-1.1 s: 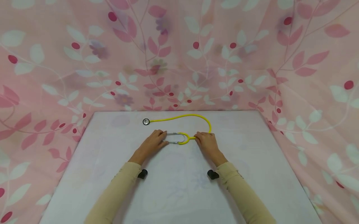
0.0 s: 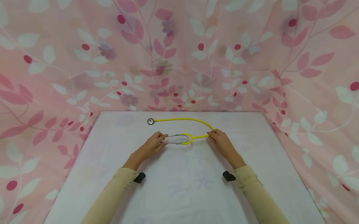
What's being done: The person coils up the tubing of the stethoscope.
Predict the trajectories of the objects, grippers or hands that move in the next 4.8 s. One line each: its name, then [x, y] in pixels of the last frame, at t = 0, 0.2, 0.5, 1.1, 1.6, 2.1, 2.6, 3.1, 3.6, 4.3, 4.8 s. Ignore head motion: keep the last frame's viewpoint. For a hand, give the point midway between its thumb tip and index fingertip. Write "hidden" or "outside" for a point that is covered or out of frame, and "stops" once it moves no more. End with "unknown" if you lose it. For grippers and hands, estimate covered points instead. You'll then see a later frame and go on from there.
yellow stethoscope: [187, 134] [188, 134] [190, 137] [190, 137] [189, 136] [186, 134] [182, 131] [181, 132] [177, 132] stops
left hand: [166, 141] [166, 141] [169, 144] [178, 142] [178, 143] [177, 140] [173, 137] [172, 137] [170, 134] [165, 133] [170, 138]
right hand: [207, 136] [208, 133] [202, 126] [180, 135] [178, 138] [174, 139] [172, 143] [173, 147] [175, 155] [175, 159] [177, 148]

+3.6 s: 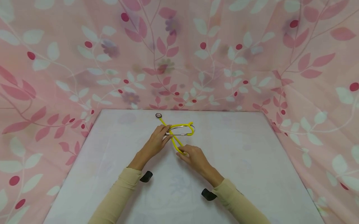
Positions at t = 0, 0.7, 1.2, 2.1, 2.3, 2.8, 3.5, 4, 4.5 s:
yellow stethoscope: [178, 131] [177, 133] [179, 133] [186, 137] [184, 135] [184, 136] [184, 135] [181, 132] [179, 132]
left hand: [171, 133] [167, 132] [171, 136] [176, 141] [175, 140] [175, 142] [174, 140] [170, 135] [168, 134]
right hand: [176, 153] [177, 157] [179, 146] [180, 125] [179, 124] [178, 124] [180, 133] [175, 143] [176, 149]

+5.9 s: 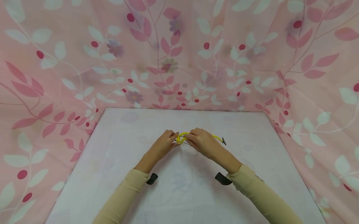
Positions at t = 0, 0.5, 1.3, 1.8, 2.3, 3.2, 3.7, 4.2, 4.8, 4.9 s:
yellow stethoscope: [183, 136] [190, 138] [190, 137] [188, 134] [187, 132] [184, 131] [184, 138] [190, 139] stops
left hand: [178, 140] [182, 142] [182, 142] [180, 138] [178, 134] [176, 132] [179, 141] [182, 143] stops
right hand: [184, 141] [184, 127] [185, 130] [184, 135] [181, 142] [183, 156] [185, 147] [186, 127] [186, 132] [186, 132]

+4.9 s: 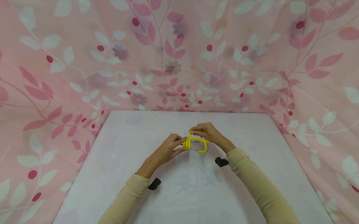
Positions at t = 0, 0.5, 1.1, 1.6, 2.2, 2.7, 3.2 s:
yellow stethoscope: [194, 142] [195, 139] [191, 132] [188, 134] [188, 136] [188, 135] hidden
left hand: [186, 146] [186, 142] [183, 133] [180, 135] stops
right hand: [190, 133] [191, 136] [188, 145] [187, 151] [188, 144] [192, 142] unknown

